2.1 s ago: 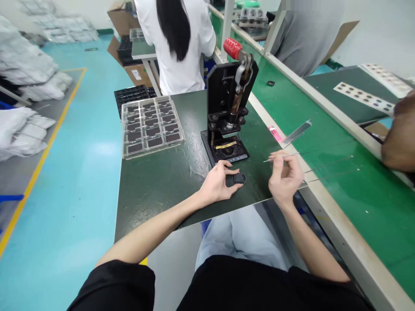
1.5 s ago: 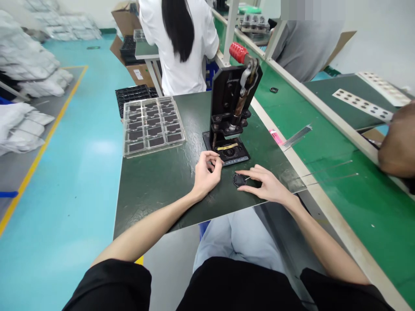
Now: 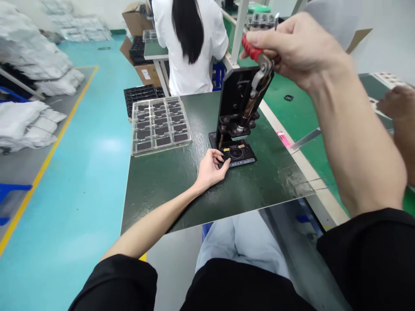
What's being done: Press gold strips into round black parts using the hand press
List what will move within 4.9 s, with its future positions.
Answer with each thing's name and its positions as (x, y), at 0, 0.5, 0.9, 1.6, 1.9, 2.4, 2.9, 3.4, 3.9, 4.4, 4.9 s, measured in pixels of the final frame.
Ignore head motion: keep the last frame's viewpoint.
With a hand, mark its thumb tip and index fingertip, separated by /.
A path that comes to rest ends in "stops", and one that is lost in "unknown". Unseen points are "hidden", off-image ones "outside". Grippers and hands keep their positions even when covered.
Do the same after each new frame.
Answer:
round black part: (237, 152) (237, 152) (237, 152) hidden hidden hidden hidden (233, 153) (400, 181) (333, 132) hidden
round black part: (289, 98) (289, 98) (289, 98) (289, 98) (289, 98) (289, 98) (289, 98) (289, 98) (289, 98) (289, 98) (376, 113)
red-handled press lever: hidden (266, 116) (284, 16) (248, 49) stops

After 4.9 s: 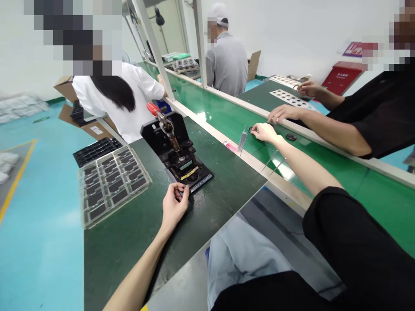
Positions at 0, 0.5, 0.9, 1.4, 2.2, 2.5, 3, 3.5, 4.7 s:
round black part: (250, 128) (293, 141) (207, 203) (210, 207) (207, 207) (207, 207) (207, 207) stops
left hand: (188, 187)/(183, 189) (189, 191)/(187, 191) (208, 202)/(211, 192) (210, 204)/(212, 197) stops

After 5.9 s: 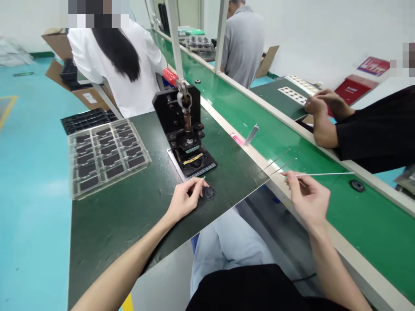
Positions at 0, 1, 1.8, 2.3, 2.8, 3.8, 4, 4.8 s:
thin white strip: (316, 174) (209, 187) (197, 183) (198, 184) (213, 190) (215, 159) (195, 159) (195, 161)
clear backing strip: hidden hidden (284, 177) (296, 185) (312, 195) stops
left hand: (205, 182)/(207, 189) (205, 179)/(208, 179) (202, 176)/(201, 178) (203, 176)/(200, 178) (217, 189)/(214, 191) (213, 185)/(212, 185) (214, 191)/(209, 183) (221, 198)/(210, 186)
right hand: (287, 175)/(281, 178) (202, 201)/(212, 218) (265, 184)/(254, 191) (294, 191)/(287, 192) (266, 201)/(261, 190) (220, 158)/(222, 159) (202, 154)/(204, 155) (196, 160)/(197, 163)

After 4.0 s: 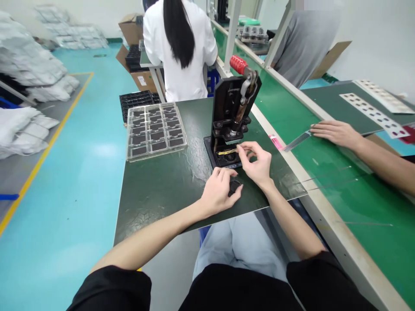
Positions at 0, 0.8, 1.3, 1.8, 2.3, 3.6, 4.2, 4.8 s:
thin white strip: (230, 150) (227, 153) (228, 150) (229, 150) (249, 143) (238, 179) (248, 175) (248, 182)
left hand: (241, 186)/(237, 178) (245, 195)/(236, 180) (244, 200)/(235, 179) (241, 194)/(238, 178) (243, 196)/(236, 178) (241, 194)/(231, 179) (245, 197)/(232, 180) (245, 197)/(233, 180)
right hand: (239, 147)/(240, 148) (228, 151)/(228, 155) (227, 149)/(229, 154) (227, 149)/(228, 154) (240, 146)/(240, 153) (239, 178)/(243, 186) (253, 177)/(244, 161) (252, 180)/(240, 177)

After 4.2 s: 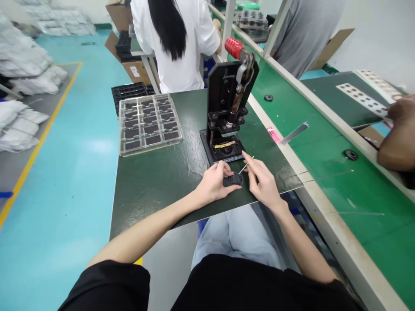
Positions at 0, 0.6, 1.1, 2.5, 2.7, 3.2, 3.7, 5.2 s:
round black part: (235, 180) (236, 179) (235, 179) (235, 179) (226, 151) stops
red-handled press lever: (234, 48) (234, 48) (234, 48) (234, 48) (234, 48) (234, 48) (234, 48) (249, 20)
thin white strip: (244, 168) (244, 175) (239, 170) (271, 160) (262, 157) (266, 158) (262, 162) hidden
left hand: (241, 190)/(228, 174) (241, 190)/(229, 174) (241, 189)/(229, 174) (239, 187)/(228, 172) (229, 159)/(217, 148) (226, 157)/(213, 144) (224, 159)/(215, 148) (223, 160)/(210, 146)
right hand: (249, 170)/(240, 154) (248, 173)/(236, 170) (243, 173)/(235, 162) (269, 157)/(264, 160) (260, 155)/(254, 157) (265, 155)/(259, 155) (257, 160)/(253, 159) (233, 46)/(240, 55)

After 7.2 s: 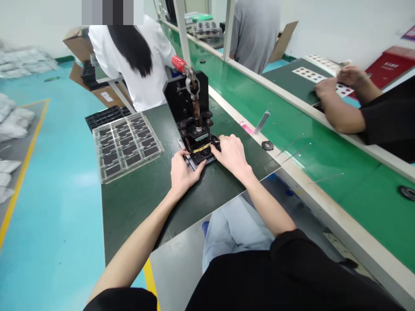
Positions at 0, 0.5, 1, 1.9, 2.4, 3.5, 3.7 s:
round black part: (215, 142) (350, 136) (308, 130) hidden hidden hidden hidden
round black part: (267, 145) (267, 145) (267, 145) (265, 146) (264, 145) (230, 170) (230, 170)
left hand: (203, 162)/(188, 155) (201, 162)/(187, 154) (202, 162)/(188, 155) (202, 163)/(190, 156) (202, 163)/(190, 156) (221, 184)/(231, 174) (221, 184)/(231, 173)
right hand: (212, 145)/(217, 147) (339, 142)/(346, 151) (310, 129)/(319, 137) (262, 148)/(265, 146) (263, 148)/(265, 147) (313, 125)/(312, 132) (271, 131)/(279, 139)

